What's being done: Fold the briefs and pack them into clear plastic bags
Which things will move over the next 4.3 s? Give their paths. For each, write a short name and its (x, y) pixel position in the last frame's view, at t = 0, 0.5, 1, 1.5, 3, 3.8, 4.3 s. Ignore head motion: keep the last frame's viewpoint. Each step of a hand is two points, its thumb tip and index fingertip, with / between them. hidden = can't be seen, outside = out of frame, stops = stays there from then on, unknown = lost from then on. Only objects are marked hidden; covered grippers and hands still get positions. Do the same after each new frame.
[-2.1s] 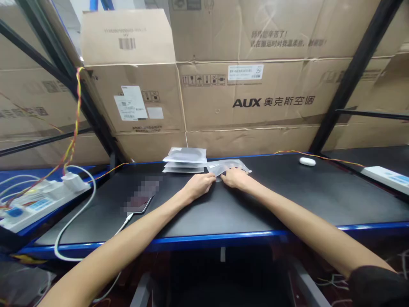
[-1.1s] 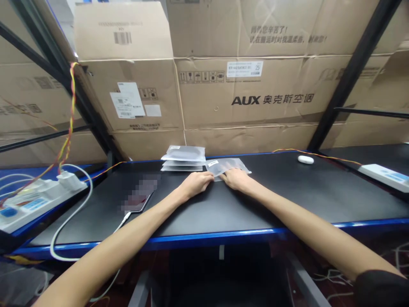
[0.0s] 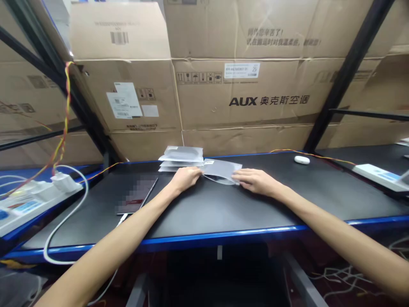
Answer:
clear plastic bag with white label: (222, 171) (224, 171) (222, 173) (229, 178) (189, 148) (182, 149) (182, 149)
left hand: (199, 175)/(203, 174) (222, 191)/(224, 187) (223, 192)/(223, 192) (208, 180)/(206, 183) (184, 156)/(186, 149) (207, 194)/(210, 180) (210, 198)/(211, 181)
right hand: (242, 183)/(233, 178) (233, 188)/(227, 187) unknown

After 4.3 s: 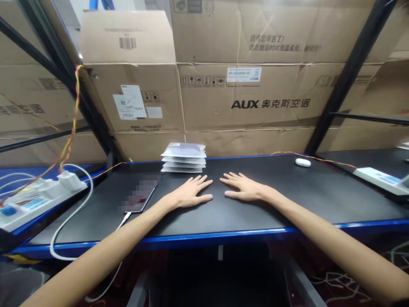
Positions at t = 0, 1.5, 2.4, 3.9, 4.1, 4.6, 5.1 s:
clear plastic bag with white label: (185, 149) (201, 154) (226, 177) (223, 174) (222, 174) (222, 175) (227, 174)
left hand: (211, 199)/(213, 181) (193, 160)/(201, 154) (210, 191)/(223, 179) unknown
right hand: (226, 196)/(220, 180) (232, 194)/(226, 180) (238, 178)/(231, 171) (229, 185)/(229, 189) (245, 186)/(243, 189) (241, 188)/(239, 191) (241, 190)/(236, 191)

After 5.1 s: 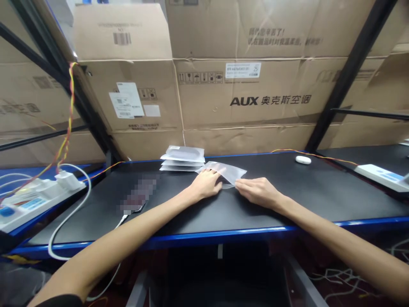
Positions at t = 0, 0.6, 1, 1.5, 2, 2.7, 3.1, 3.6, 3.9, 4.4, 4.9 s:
clear plastic bag with white label: (226, 172) (223, 171) (222, 170) (225, 161) stops
navy blue briefs: hidden (230, 192) (229, 196) (228, 188) (220, 181) (216, 184) (224, 185) (225, 186) (221, 184) (216, 184) (217, 184)
left hand: (220, 183)/(225, 169) (214, 190)/(225, 191) (215, 196)/(224, 197) (217, 194)/(223, 186) (210, 192)/(217, 186) (201, 173)/(205, 168) (197, 183)/(200, 184) (213, 189)/(213, 187) (190, 175)/(194, 175) (189, 179)/(189, 179) (192, 187)/(191, 186)
right hand: (240, 188)/(236, 189) (248, 180)/(250, 185) (242, 185)/(234, 177) (237, 171)/(234, 166) (235, 176)/(230, 174) (235, 190)/(230, 177) (245, 185)/(236, 173) (236, 192)/(230, 182) (242, 190)/(236, 180) (246, 189)/(240, 183) (248, 186)/(245, 185)

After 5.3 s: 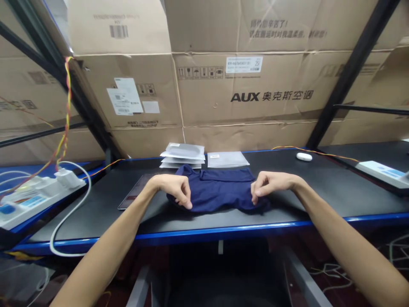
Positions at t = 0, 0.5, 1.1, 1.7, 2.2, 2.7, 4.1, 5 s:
navy blue briefs: (220, 190) (220, 191) (218, 197) (221, 199) (222, 200) (220, 204) stops
clear plastic bag with white label: (183, 150) (183, 150) (183, 150) (183, 150) (183, 150) (183, 150) (224, 171) (221, 174)
left hand: (191, 208)/(188, 208) (202, 181)/(207, 175) (202, 168)/(203, 167) (213, 193)/(217, 177) (214, 201)/(220, 180) (214, 199)/(219, 180) (206, 187)/(221, 179) (205, 183)/(207, 185)
right hand: (257, 197)/(253, 202) (252, 184)/(240, 175) (243, 166)/(242, 166) (232, 173)/(229, 169) (228, 194)/(220, 179) unknown

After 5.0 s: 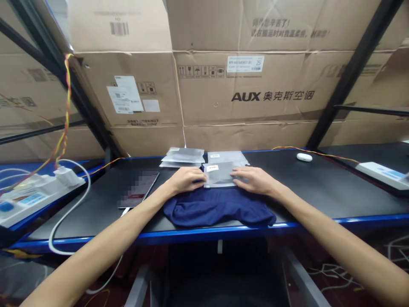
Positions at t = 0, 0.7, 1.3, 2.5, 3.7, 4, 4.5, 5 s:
clear plastic bag with white label: (221, 174) (229, 172) (218, 169) (221, 171) (222, 163) (224, 157) (228, 156) (228, 156)
left hand: (205, 182)/(207, 184) (208, 181)/(207, 183) (192, 171)/(198, 174) (215, 180)/(219, 174) (198, 195)/(221, 191) (197, 195)/(223, 187) (208, 181)/(220, 174) (207, 196)/(227, 181)
right hand: (236, 181)/(229, 176) (213, 186)/(214, 186) (234, 180)/(231, 179) (235, 186)/(231, 185) (241, 174)/(230, 174) (242, 163)/(235, 163) (243, 186)/(235, 179) (248, 188)/(238, 180)

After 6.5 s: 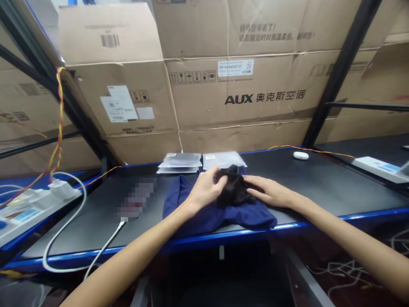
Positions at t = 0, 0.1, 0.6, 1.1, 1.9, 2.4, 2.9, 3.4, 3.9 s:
black briefs: (233, 187) (230, 185) (227, 189) (227, 188) (217, 189) (216, 189) (215, 201) (218, 200) (219, 196)
left hand: (226, 177)/(227, 176) (216, 177)/(217, 168) (202, 190)/(206, 181) (213, 191)/(214, 190) (184, 182)/(189, 180) (190, 185)/(191, 184) (189, 229)/(191, 227) (209, 172)/(214, 171) (207, 173)/(205, 169)
right hand: (249, 191)/(240, 180) (249, 191)/(240, 179) (250, 191)/(240, 179) (250, 190)/(240, 179) (251, 188)/(241, 179) (250, 192)/(247, 191) (263, 218)/(255, 217) (246, 187)/(242, 185) (242, 162)/(242, 165)

